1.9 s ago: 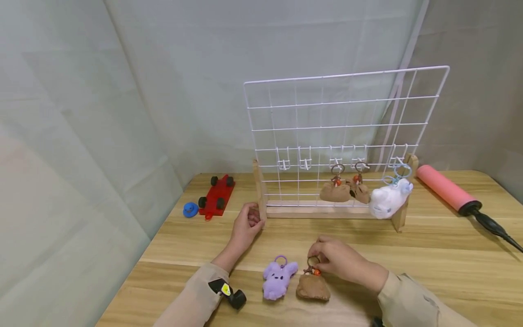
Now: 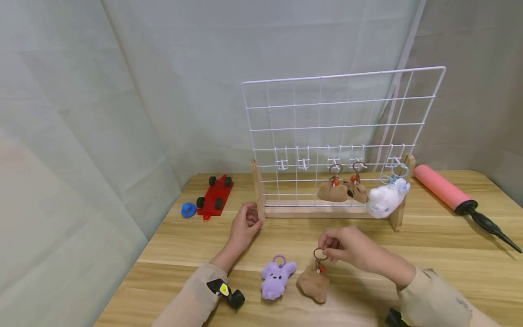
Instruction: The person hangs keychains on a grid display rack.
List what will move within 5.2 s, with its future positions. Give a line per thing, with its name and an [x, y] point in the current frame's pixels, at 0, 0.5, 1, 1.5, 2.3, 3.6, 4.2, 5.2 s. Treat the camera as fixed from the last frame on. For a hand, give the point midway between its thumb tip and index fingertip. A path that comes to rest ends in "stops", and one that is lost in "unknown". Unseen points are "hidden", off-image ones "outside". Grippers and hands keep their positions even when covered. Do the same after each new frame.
brown plush keychain: [313, 283] [320, 263] [323, 250] [322, 240] [317, 206] [306, 196] stops
right hand: [314, 253] [316, 242] [320, 230] [318, 217] [312, 181] [299, 170] [299, 168] [301, 176]

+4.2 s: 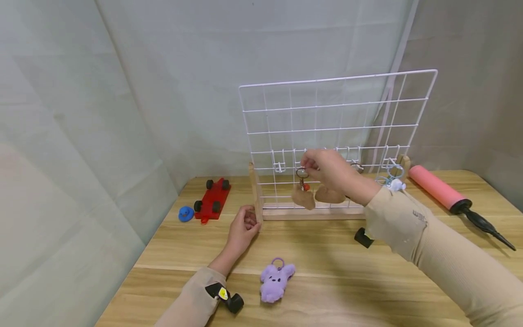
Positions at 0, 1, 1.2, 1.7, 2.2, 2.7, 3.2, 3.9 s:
right hand: [296, 170] [299, 177] [296, 184] [287, 208] [280, 227] [276, 241] [273, 248] [270, 257]

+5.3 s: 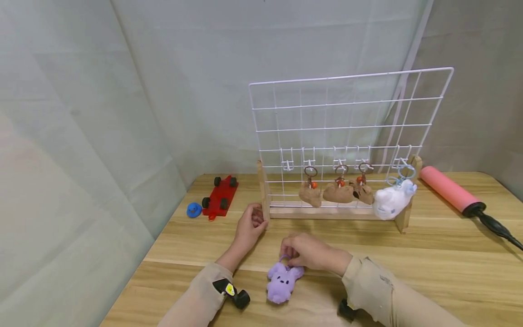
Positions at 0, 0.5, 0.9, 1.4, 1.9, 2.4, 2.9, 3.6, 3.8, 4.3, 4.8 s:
purple plush keychain: [283, 282] [282, 280] [282, 281] [288, 274] [296, 256] [291, 239] [289, 222] [293, 199] [291, 195] [289, 190] [289, 192]
right hand: [277, 264] [280, 261] [280, 257] [286, 247] [288, 235] [287, 216] [287, 199] [288, 174] [287, 169] [283, 167] [282, 169]

